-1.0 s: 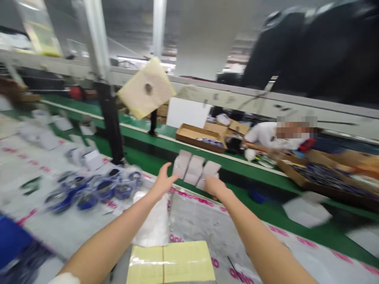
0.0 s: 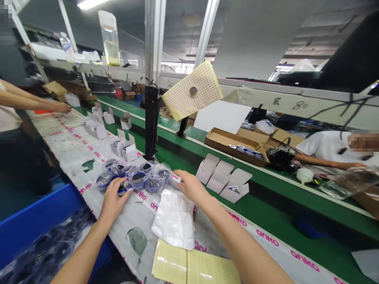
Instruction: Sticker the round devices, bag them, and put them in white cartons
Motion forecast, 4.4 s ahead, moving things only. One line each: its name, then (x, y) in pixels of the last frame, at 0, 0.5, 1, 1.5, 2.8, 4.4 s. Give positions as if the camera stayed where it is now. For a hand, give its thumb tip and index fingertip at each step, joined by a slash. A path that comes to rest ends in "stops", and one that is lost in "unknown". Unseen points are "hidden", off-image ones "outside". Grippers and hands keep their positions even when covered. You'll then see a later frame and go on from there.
small white carton: (205, 170) (205, 170) (205, 170) (200, 167) (207, 156) (207, 156)
small white carton: (219, 178) (219, 178) (219, 178) (219, 178) (219, 178) (199, 158)
bagged blue round device: (165, 174) (180, 164) (202, 161) (199, 162) (227, 161) (227, 161)
bagged blue round device: (155, 183) (155, 183) (155, 183) (155, 183) (147, 178) (197, 162)
left hand: (130, 188)/(127, 179) (134, 187)/(128, 178) (199, 160)/(196, 156) (198, 165)/(196, 164) (143, 174)/(141, 175) (194, 168)/(200, 160)
right hand: (181, 184)/(174, 177) (177, 171)/(177, 158) (207, 168)/(201, 158) (201, 168)/(200, 166) (146, 186)/(153, 174) (195, 170)/(196, 165)

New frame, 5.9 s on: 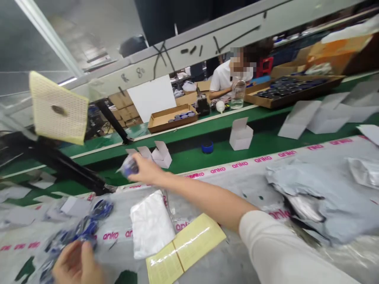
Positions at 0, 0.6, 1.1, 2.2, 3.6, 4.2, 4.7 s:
small white carton: (145, 155) (146, 165) (141, 165) (126, 169) stops
small white carton: (162, 155) (162, 155) (154, 153) (143, 164) stops
bagged blue round device: (130, 166) (155, 155) hidden (142, 163) stops
round blue device with black face: (207, 147) (207, 147) (207, 147) hidden (167, 204) (174, 204) (177, 201)
left hand: (92, 241)/(79, 239) (148, 152)/(151, 151) (146, 155)/(147, 157) (142, 169)/(141, 163) (174, 214)/(167, 188) (181, 208)/(180, 197) unknown
right hand: (127, 178)/(128, 161) (152, 158)/(153, 151) (154, 164)/(153, 159) (180, 150)/(180, 139) (164, 185)/(166, 203) (218, 224)/(213, 225) unknown

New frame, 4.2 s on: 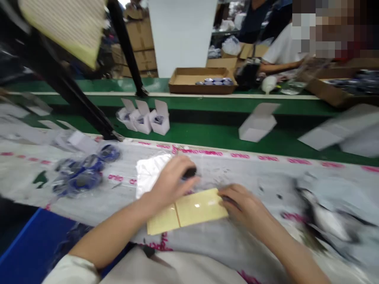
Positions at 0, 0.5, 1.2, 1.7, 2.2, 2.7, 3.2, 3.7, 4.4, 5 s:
round blue device with black face: (188, 172) (190, 169) (190, 169) (190, 169) (190, 169) (190, 169) (190, 169) (190, 169) (197, 181) (197, 178)

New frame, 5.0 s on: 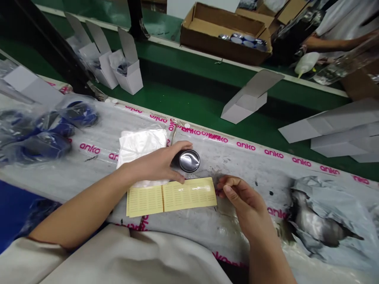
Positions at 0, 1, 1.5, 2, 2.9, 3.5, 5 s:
round blue device with black face: (188, 161) (188, 166) (189, 165) (188, 165) (188, 165) (191, 165) (195, 154)
left hand: (183, 181)/(193, 149) (188, 171)/(201, 158) (188, 172)/(201, 157) (187, 173)/(201, 157) (187, 172)/(201, 157) (191, 173)/(200, 157) (149, 177)/(149, 182)
right hand: (223, 183)/(224, 189) (202, 170)/(199, 173) (203, 171)/(198, 173) (204, 170)/(198, 172) (204, 170)/(197, 170) (202, 167)/(206, 158) (148, 181)/(152, 161)

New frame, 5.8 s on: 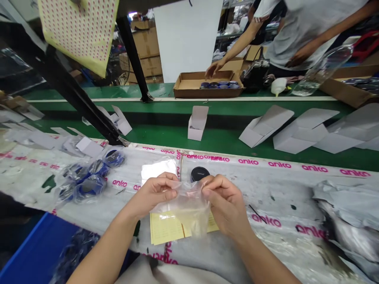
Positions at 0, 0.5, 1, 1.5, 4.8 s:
clear plastic bag: (187, 205) (172, 204) (167, 205) (173, 198) (195, 179)
left hand: (178, 194)/(179, 191) (175, 202)/(164, 206) (172, 205)/(159, 210) (172, 200)/(163, 204) (200, 161)/(193, 160)
right hand: (203, 188)/(207, 194) (163, 213)/(168, 209) (167, 207)/(167, 217) (179, 203)/(174, 209) (200, 176)/(200, 158)

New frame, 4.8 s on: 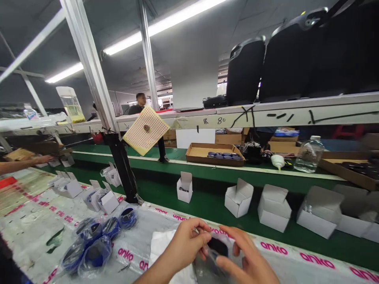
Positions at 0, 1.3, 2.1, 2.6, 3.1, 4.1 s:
small white carton: (185, 189) (178, 189) hidden hidden (183, 182) (172, 184)
round blue device with black face: (217, 248) (181, 181) (180, 181) (181, 181) (182, 181) (172, 185)
clear plastic bag: (213, 259) (180, 178) (179, 180) (181, 180) (182, 181) (172, 184)
left hand: (216, 234)/(209, 232) (186, 194)/(178, 181) unknown
right hand: (219, 256)/(216, 230) (182, 189)/(180, 176) (174, 189)/(173, 189) unknown

